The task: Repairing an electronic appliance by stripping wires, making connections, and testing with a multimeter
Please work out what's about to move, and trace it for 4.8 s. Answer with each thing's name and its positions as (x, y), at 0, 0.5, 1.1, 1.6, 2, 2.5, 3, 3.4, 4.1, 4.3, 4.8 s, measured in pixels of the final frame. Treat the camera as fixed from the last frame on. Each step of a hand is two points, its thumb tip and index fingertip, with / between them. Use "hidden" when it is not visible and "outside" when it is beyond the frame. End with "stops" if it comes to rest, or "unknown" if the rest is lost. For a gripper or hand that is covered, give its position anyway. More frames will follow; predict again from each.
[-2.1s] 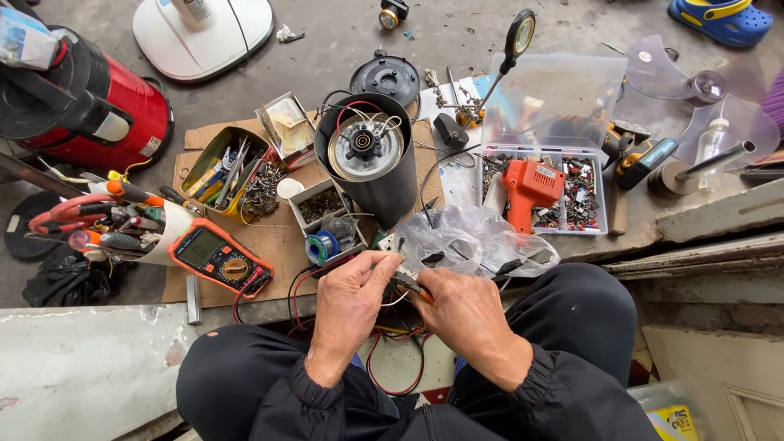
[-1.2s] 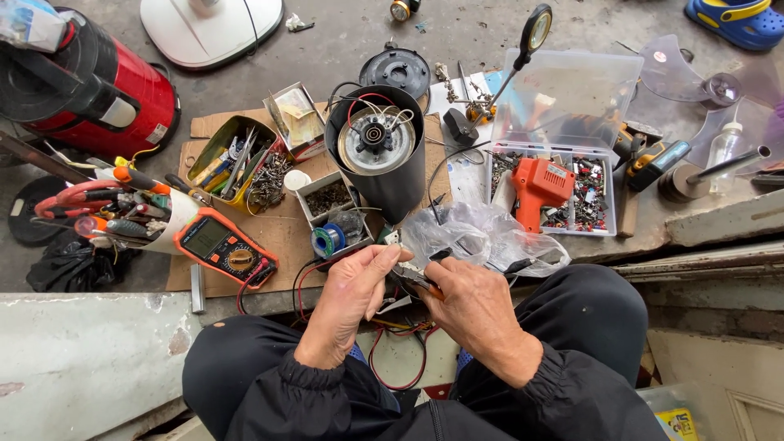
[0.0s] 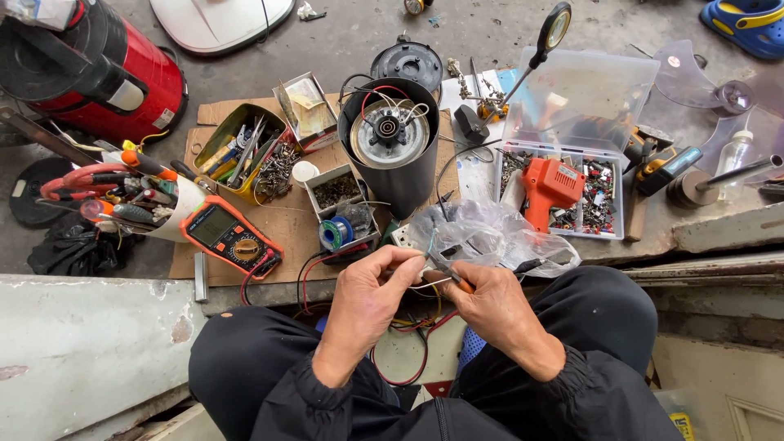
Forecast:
orange-handled cutting pliers: (452, 273) (474, 254) (491, 254) (539, 227) (590, 214) (511, 214) (556, 164) (517, 149) (500, 151) (503, 145) (497, 146)
short white wire with blue sleeve: (426, 282) (455, 230) (482, 225) (477, 229) (465, 229) (392, 234) (447, 204) (466, 150) (456, 157) (458, 147) (459, 157)
left hand: (425, 265)/(430, 260) (453, 237)/(457, 239) (481, 228)/(477, 227) (473, 240)/(480, 231) (469, 235)/(478, 225) (386, 216)/(401, 209) (432, 155)/(451, 147) (449, 124)/(466, 110) (432, 146)/(442, 120) (459, 162)/(454, 137) (457, 157)/(452, 112)
right hand: (436, 282)/(457, 302) (457, 257)/(487, 286) (481, 258)/(508, 274) (510, 232)/(507, 253) (541, 210)/(536, 217) (497, 221)/(488, 235) (529, 159)/(518, 179) (492, 152)/(486, 162) (467, 162)/(466, 156) (470, 145)/(468, 148) (469, 152)/(463, 151)

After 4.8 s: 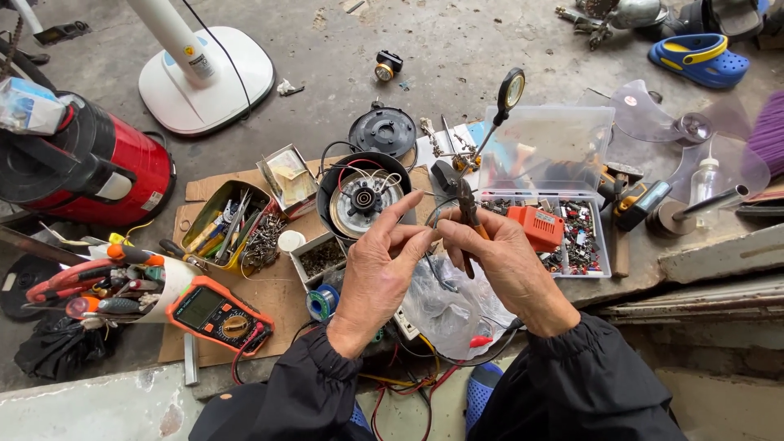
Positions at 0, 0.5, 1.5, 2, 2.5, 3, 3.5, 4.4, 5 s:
orange-handled cutting pliers: (469, 218) (487, 217) (666, 247) (609, 270) (455, 236) hidden hidden (448, 258) (448, 258)
short white wire with blue sleeve: (434, 233) (422, 238) (430, 226) (462, 251) (319, 280) (351, 279) (380, 299) (338, 299) (367, 282)
left hand: (430, 236)/(421, 192) (410, 238)/(419, 194) (414, 238)/(429, 229) (448, 259)/(453, 255) (300, 280)/(308, 274) (342, 292)/(345, 291) (370, 321)/(362, 320) (324, 302)/(335, 297) (344, 276)/(358, 261)
right hand: (442, 226)/(438, 224) (468, 212)/(466, 217) (689, 222)/(662, 219) (597, 266)/(579, 257) (457, 242)/(468, 237) (368, 294)/(347, 277) (410, 313)/(416, 317) (466, 255)/(457, 241) (449, 244)/(441, 252)

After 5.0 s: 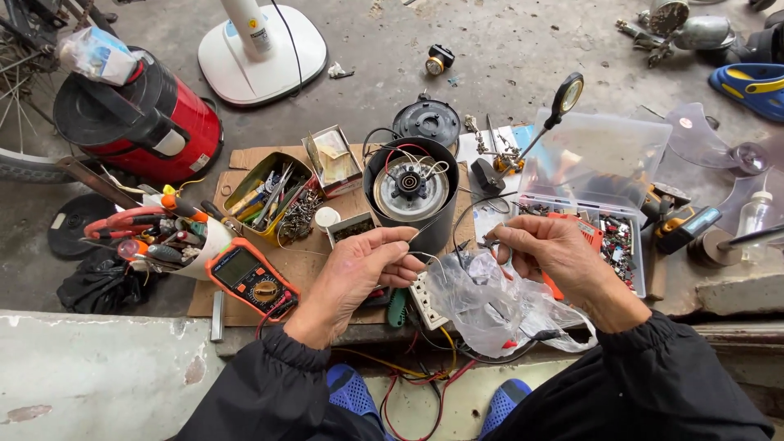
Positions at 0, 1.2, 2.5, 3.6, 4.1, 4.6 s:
short white wire with blue sleeve: (423, 255) (428, 245) (435, 244) (431, 241) (430, 238) (440, 245)
left hand: (403, 245)/(414, 234) (410, 238)/(416, 236) (431, 250)/(432, 240) (432, 242)/(433, 241) (423, 236)/(427, 238) (434, 252)/(436, 246)
right hand: (503, 230)/(493, 237) (495, 231)/(489, 224) (452, 250)/(448, 247) (449, 253)/(439, 252) (446, 258)/(443, 243) (449, 246)/(447, 248)

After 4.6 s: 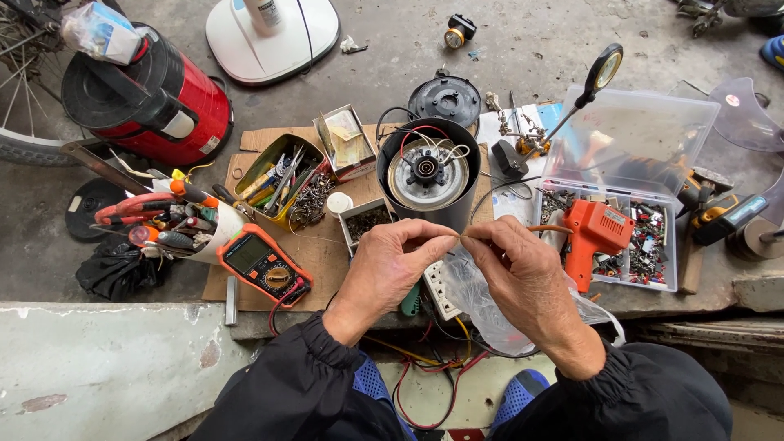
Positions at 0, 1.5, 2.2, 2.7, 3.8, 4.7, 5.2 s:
orange-handled cutting pliers: hidden (540, 219) (578, 185) (597, 149) (535, 176) (539, 175) (545, 173)
short white wire with blue sleeve: (458, 236) (454, 232) (460, 205) (540, 154) (522, 150) (529, 156) (529, 165)
left hand: (452, 245)/(454, 237) (445, 226)/(447, 221) (450, 193)/(450, 189) (555, 156)/(552, 156) (523, 159)/(526, 153) (523, 164)/(529, 155) (530, 172)/(525, 157)
right hand: (468, 238)/(466, 240) (504, 240)/(517, 226) (585, 170)/(576, 170) (563, 156)/(570, 127) (536, 196)/(520, 173) (537, 188)/(521, 185) (536, 185)/(541, 218)

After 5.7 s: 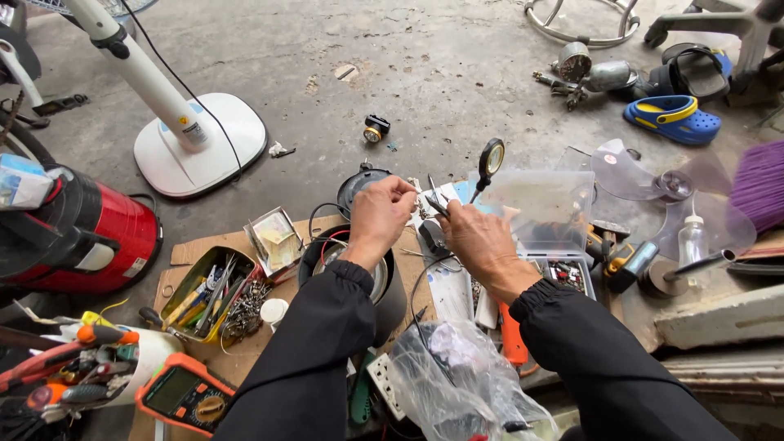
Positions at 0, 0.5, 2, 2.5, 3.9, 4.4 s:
orange-handled cutting pliers: (442, 209) (477, 206) (442, 335) (440, 348) stops
short white wire with blue sleeve: (420, 194) (414, 185) (406, 329) (409, 330) (409, 343) (408, 342)
left hand: (412, 198)/(416, 195) (407, 180)/(408, 178) (439, 369)/(446, 369) (406, 332)/(404, 321) (404, 338)/(408, 339) (402, 337)/(409, 344)
right hand: (441, 220)/(454, 222) (461, 206)/(460, 214) (429, 325)/(422, 327) (433, 356)/(426, 335) (434, 350)/(437, 347) (427, 358)/(434, 358)

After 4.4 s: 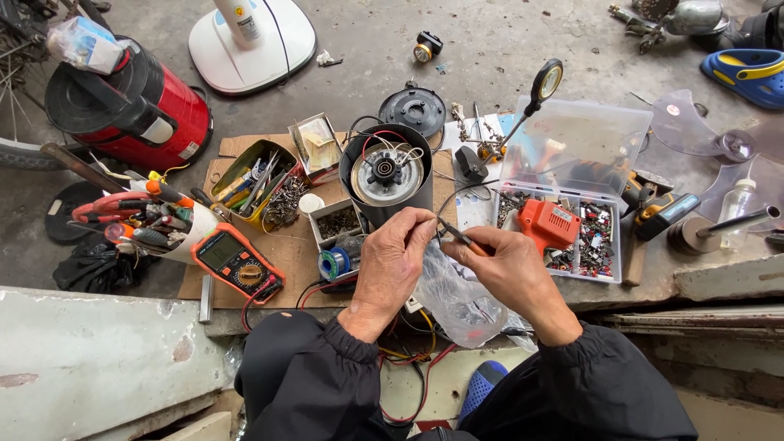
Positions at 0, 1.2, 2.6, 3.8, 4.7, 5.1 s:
orange-handled cutting pliers: (464, 240) (482, 226) stops
short white wire with blue sleeve: (437, 225) (335, 216) (343, 199) (358, 198) (378, 202) (374, 204)
clear plastic bag: (463, 298) (463, 298) (462, 273) (658, 212) (668, 206) (638, 171)
black test lead cable: hidden hidden (479, 320) (585, 205) (601, 240) (563, 223)
left hand: (432, 219)/(438, 227) (325, 218)/(336, 216) (334, 208)/(346, 205) (350, 206)/(359, 204) (374, 209)/(375, 202) (370, 209)/(372, 201)
right hand: (449, 251)/(455, 254) (446, 171)/(446, 184) (495, 256)/(498, 243) (742, 148)/(740, 148) (563, 229)/(564, 242) (544, 222)/(542, 210)

